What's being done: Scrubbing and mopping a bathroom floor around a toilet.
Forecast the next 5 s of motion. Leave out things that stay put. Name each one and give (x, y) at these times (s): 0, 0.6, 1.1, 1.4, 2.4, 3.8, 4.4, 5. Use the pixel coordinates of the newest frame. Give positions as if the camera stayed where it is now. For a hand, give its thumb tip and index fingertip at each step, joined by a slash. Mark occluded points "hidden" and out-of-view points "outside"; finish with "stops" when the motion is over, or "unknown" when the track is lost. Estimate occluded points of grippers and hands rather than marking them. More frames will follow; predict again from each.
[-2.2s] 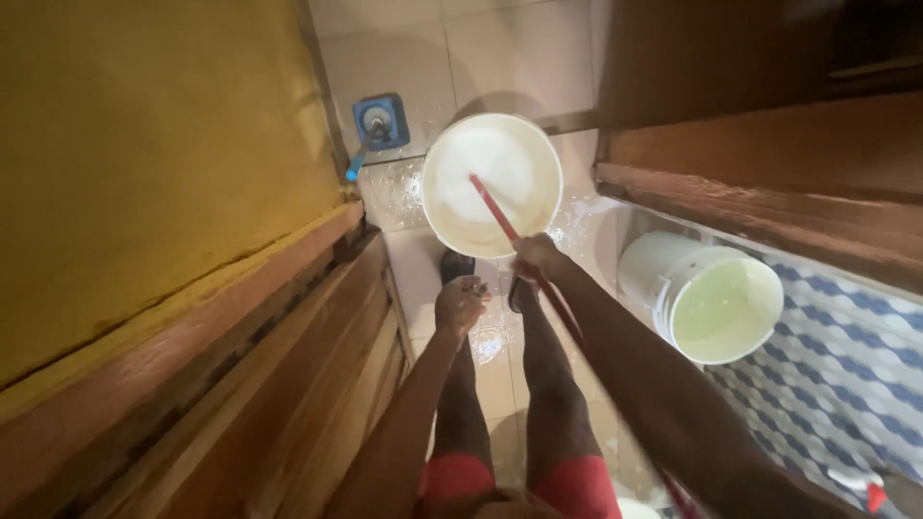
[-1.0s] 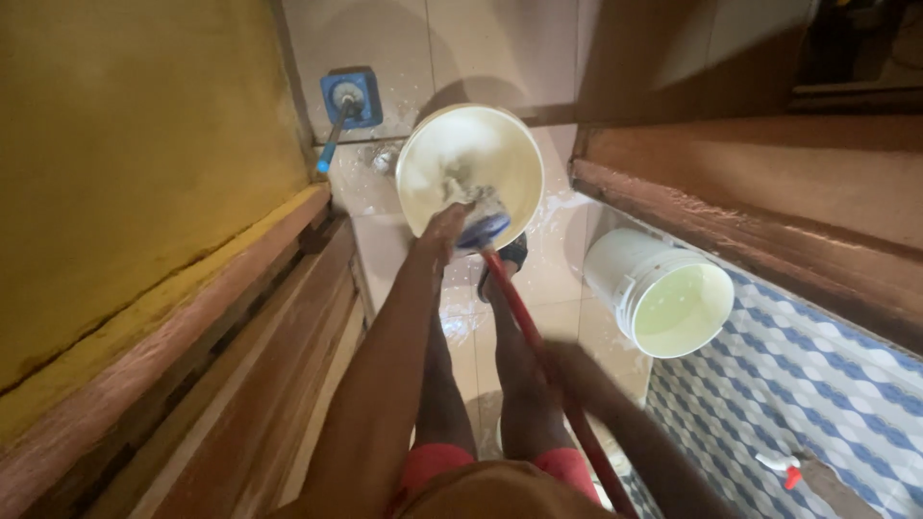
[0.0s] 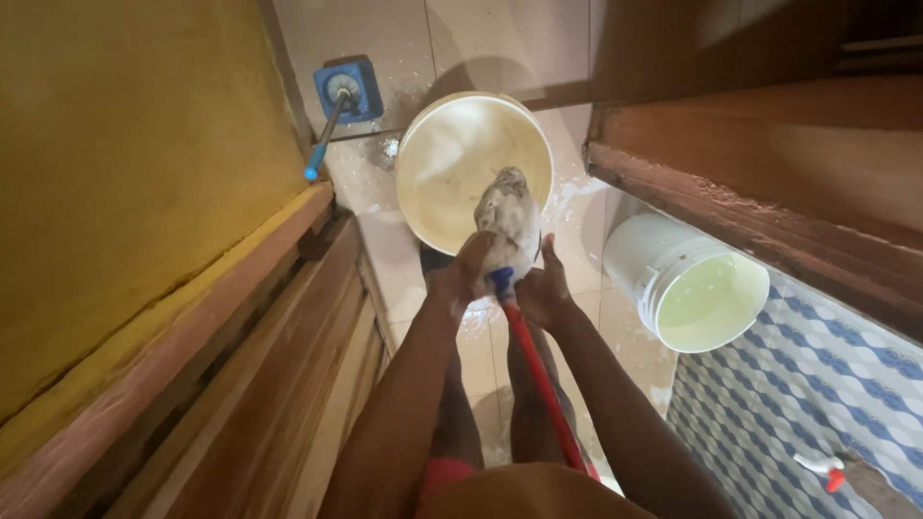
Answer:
red-handled string mop: (519, 326) (499, 335) (507, 330) (507, 344) (509, 355) (569, 391) outside outside
left hand: (497, 243)/(510, 250) (495, 248)/(506, 257) (489, 236)/(509, 247) (476, 234)/(525, 249) (501, 262)/(511, 272) (488, 211)/(505, 216) (614, 400)/(635, 369) outside/(647, 505)
right hand: (552, 236)/(494, 260) (487, 180)/(448, 184) (469, 211)/(485, 213) (477, 225)/(479, 215) (530, 171)/(519, 201) (594, 376)/(570, 416) outside outside

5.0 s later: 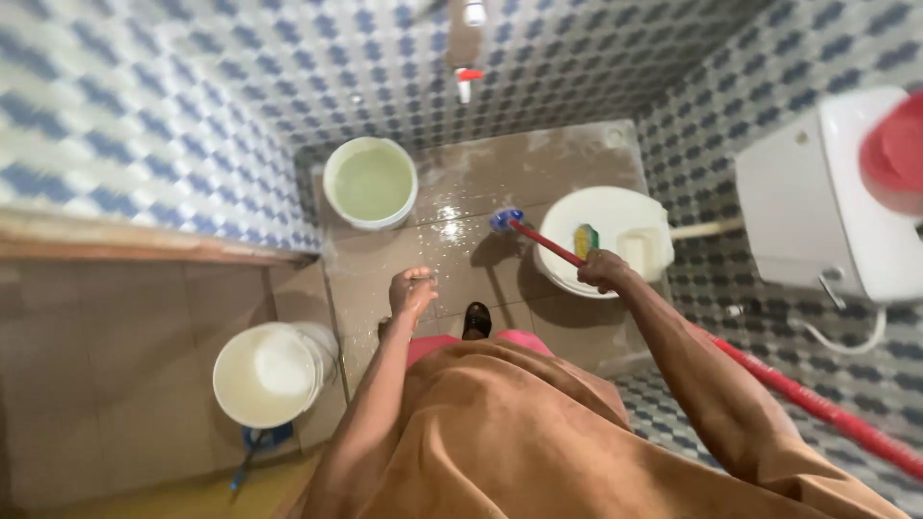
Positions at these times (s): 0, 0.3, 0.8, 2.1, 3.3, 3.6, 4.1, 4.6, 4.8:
red-handled string mop: (606, 274) (576, 294) (553, 256) (517, 330) (463, 299) (443, 264) (421, 313) (441, 417) (464, 419)
left hand: (433, 280)/(430, 272) (478, 244)/(476, 235) (530, 265)/(544, 234) (515, 365)/(513, 366) (461, 346)/(454, 338) (443, 315)/(451, 309) (439, 370)/(429, 367) (417, 435)/(417, 437) (468, 436)/(483, 427)
right hand: (585, 277)/(590, 282) (574, 308)/(578, 322) (573, 303)/(575, 300) (480, 349)/(466, 347) (413, 303)/(404, 297) (429, 299)/(425, 294) (428, 423)/(408, 410) (394, 420)/(392, 418) (471, 454)/(471, 429)

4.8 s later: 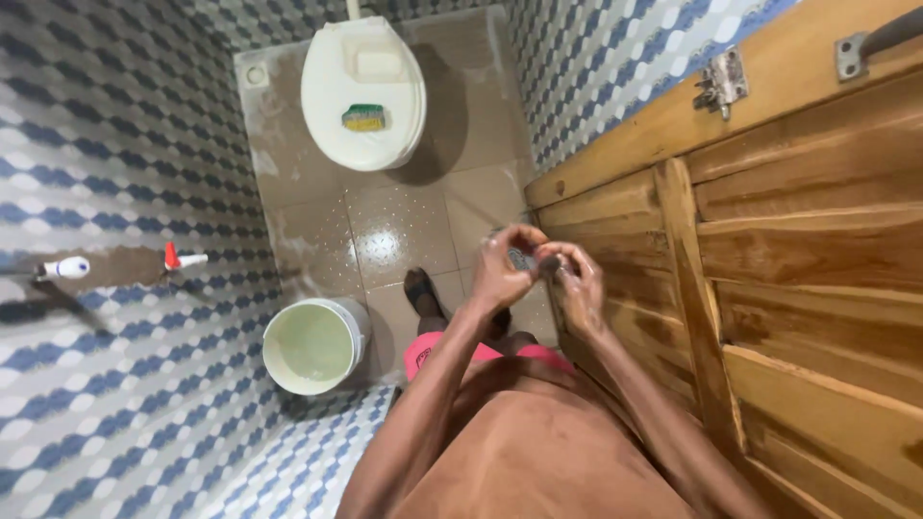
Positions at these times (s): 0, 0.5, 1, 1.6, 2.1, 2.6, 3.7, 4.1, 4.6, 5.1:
red-handled string mop: (531, 262) (540, 212) (552, 255) (558, 270) (540, 223) (567, 256) (481, 105) (460, 67) (420, 19) outside
left hand: (548, 258)/(540, 242) (583, 149)/(604, 190) (661, 344)/(621, 328) (620, 320)/(576, 297) (609, 214)/(580, 200) (661, 358)/(670, 344) (492, 150)/(465, 136) (469, 69)/(450, 76) outside outside
right hand: (562, 257)/(542, 255) (552, 195)/(539, 214) (568, 250)/(546, 270) (594, 308)/(583, 283) (581, 236)/(562, 233) (588, 273)/(569, 280) (490, 138)/(475, 143) (487, 121)/(471, 124) (470, 82)/(453, 86) (448, 33)/(432, 34)

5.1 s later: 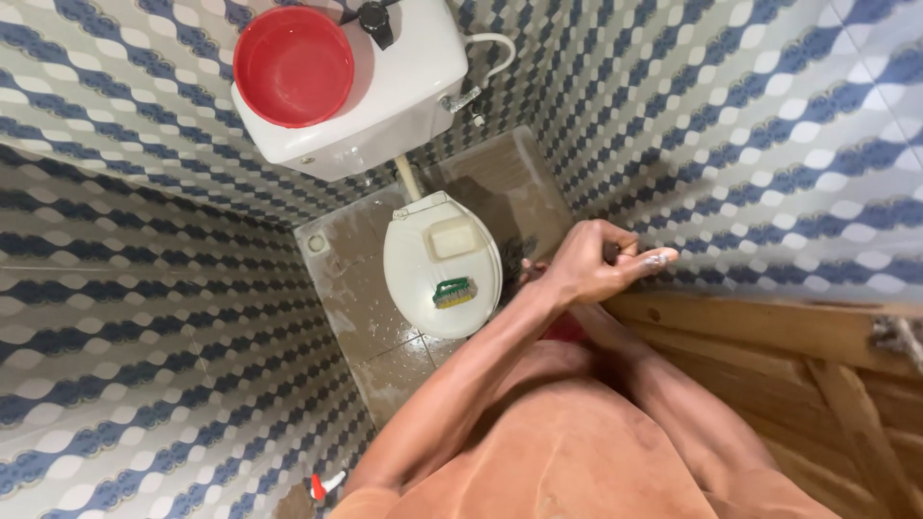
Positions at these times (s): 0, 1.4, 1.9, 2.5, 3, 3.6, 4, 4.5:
red-handled string mop: (548, 270) (579, 107) (594, 103) (612, 176) (648, 282) (592, 245) (595, 259) (558, 151)
left hand: (669, 261)/(605, 274) (668, 81)/(657, 103) (708, 49)/(680, 87) (749, 136)/(691, 162) (773, 322)/(720, 318) (650, 290)/(620, 293) (637, 242)/(628, 256) (591, 98)/(580, 119)
right hand: (558, 258)/(539, 257) (559, 136)/(549, 137) (602, 123)/(577, 123) (623, 184)/(604, 184) (596, 244)/(582, 241) (580, 236)/(576, 240) (569, 259)/(576, 251) (538, 168)/(544, 161)

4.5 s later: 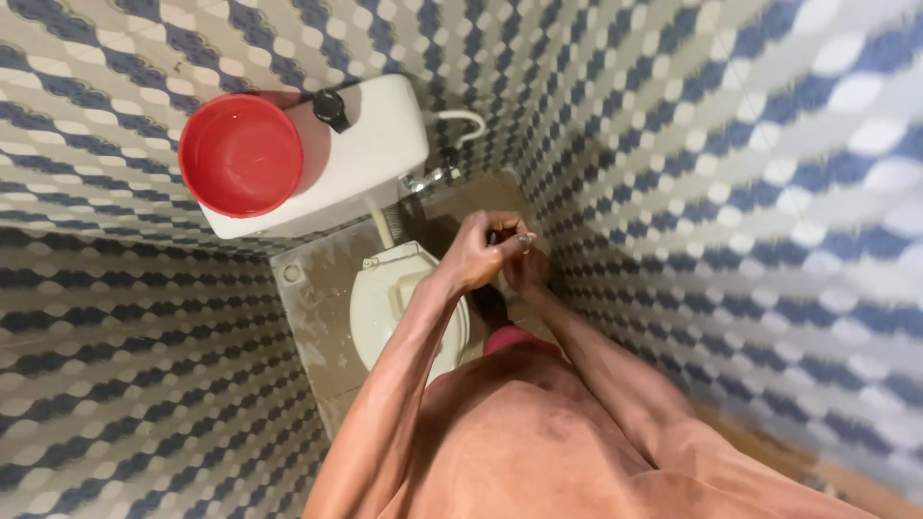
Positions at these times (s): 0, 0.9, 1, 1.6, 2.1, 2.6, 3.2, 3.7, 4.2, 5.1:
red-handled string mop: (511, 252) (444, 231) (442, 235) (448, 238) (499, 255) (473, 431) outside outside outside (279, 509)
left hand: (529, 236)/(520, 250) (492, 226)/(488, 239) (510, 228)/(505, 243) (507, 192)/(507, 204) (560, 272)/(548, 275) (518, 491)/(530, 488) outside outside outside (296, 441)/(320, 440)
right hand: (500, 250)/(507, 240) (463, 199)/(471, 212) (468, 199)/(475, 214) (513, 191)/(510, 218) (540, 266)/(504, 252) (492, 392)/(483, 395) (460, 455)/(450, 461) outside outside (259, 518)/outside

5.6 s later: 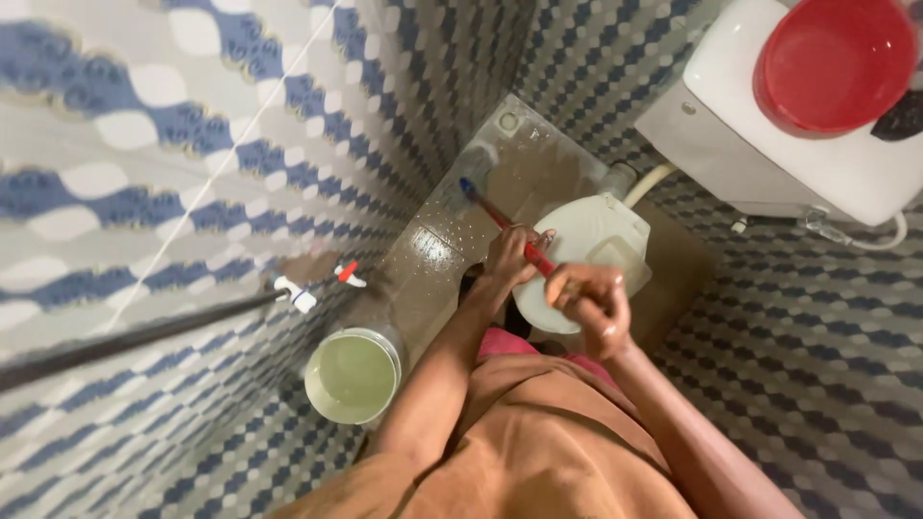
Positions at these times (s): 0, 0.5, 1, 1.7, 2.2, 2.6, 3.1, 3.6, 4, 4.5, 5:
red-handled string mop: (516, 239) (519, 241) (572, 204) (576, 154) (530, 189) (537, 169) (550, 155) (502, 137) (524, 159) (546, 185) (538, 169)
left hand: (547, 228)/(530, 238) (561, 245)/(544, 267) (595, 218)/(571, 231) (574, 160)/(563, 190) (541, 198)/(534, 199) (522, 193)/(537, 191) (544, 166)/(548, 167) (512, 150)/(503, 163) (556, 174)/(536, 192) (599, 195)/(572, 209) (575, 184)/(551, 192)
right hand: (574, 320)/(552, 309) (615, 273)/(583, 278) (538, 269)/(528, 255) (452, 238)/(450, 215) (479, 198)/(465, 190) (499, 142)/(489, 133) (503, 171)/(498, 165) (478, 202)/(465, 195) (566, 227)/(550, 220) (734, 187)/(707, 192) (579, 234)/(559, 226)

